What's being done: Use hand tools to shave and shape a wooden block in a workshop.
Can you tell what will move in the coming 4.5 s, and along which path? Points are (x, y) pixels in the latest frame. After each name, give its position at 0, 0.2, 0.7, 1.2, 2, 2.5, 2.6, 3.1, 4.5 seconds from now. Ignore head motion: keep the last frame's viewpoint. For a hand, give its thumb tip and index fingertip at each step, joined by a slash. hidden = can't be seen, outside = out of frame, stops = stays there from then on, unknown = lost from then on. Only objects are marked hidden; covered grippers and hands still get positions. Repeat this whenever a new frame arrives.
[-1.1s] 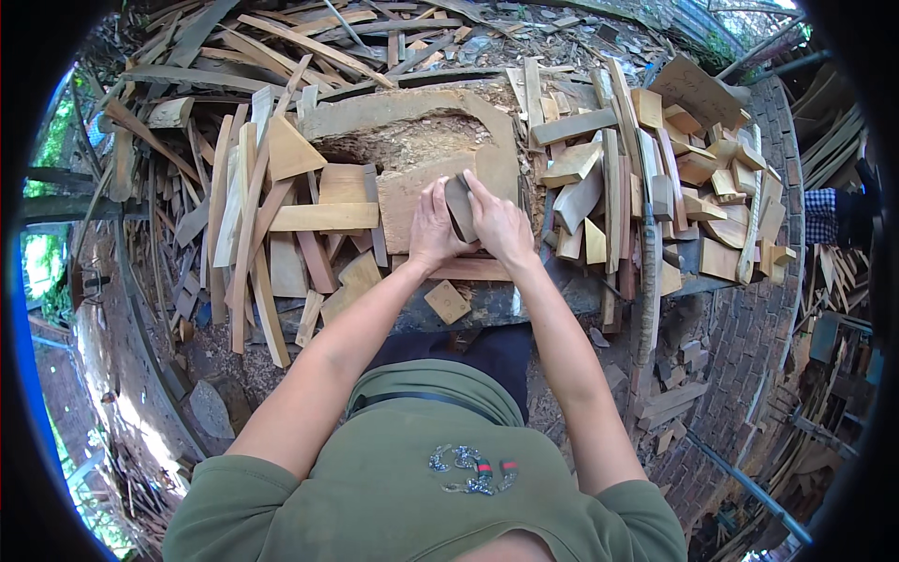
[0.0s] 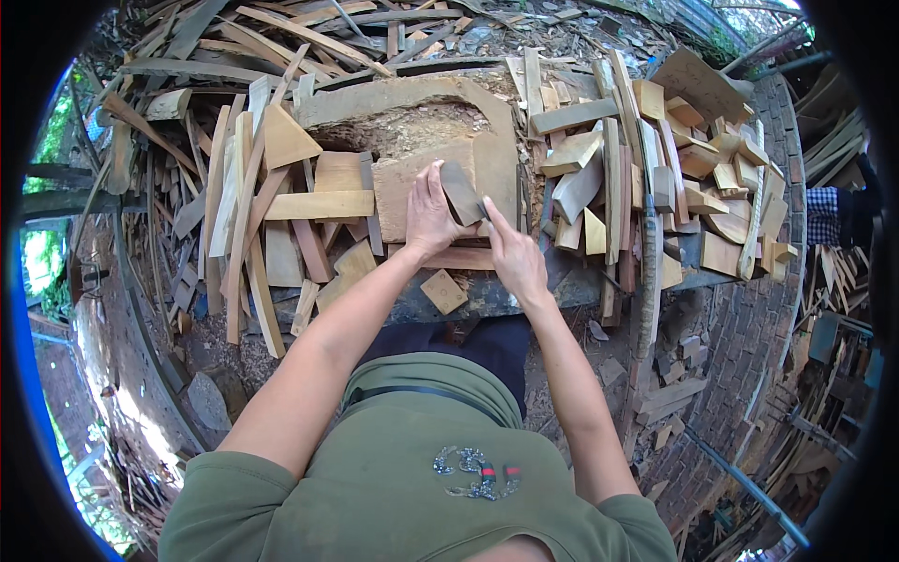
small metal shaving tool: (486, 215) (471, 193) (483, 212) (483, 223) (471, 192) (476, 200) (486, 215) (475, 195) (475, 197)
right hand: (489, 224)/(487, 194) (479, 210)/(476, 183) (488, 226)/(485, 196) (488, 237)/(486, 206) (480, 210)/(477, 180) (483, 215)/(480, 187) (490, 226)/(488, 197) (479, 206)/(477, 178) (487, 215)/(482, 186)

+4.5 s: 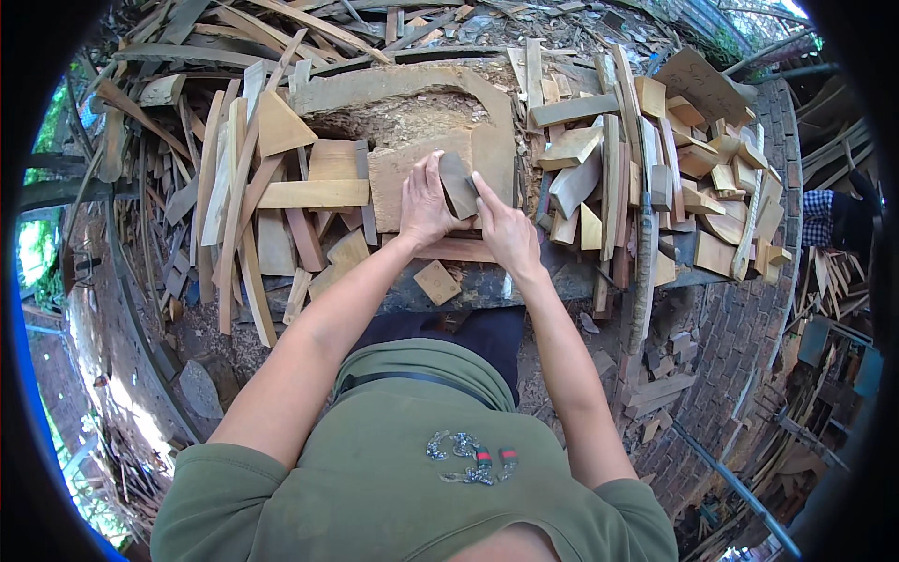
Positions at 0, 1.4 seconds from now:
small metal shaving tool: (473, 188) (507, 207)
right hand: (484, 208)/(481, 177) (505, 224)/(504, 196)

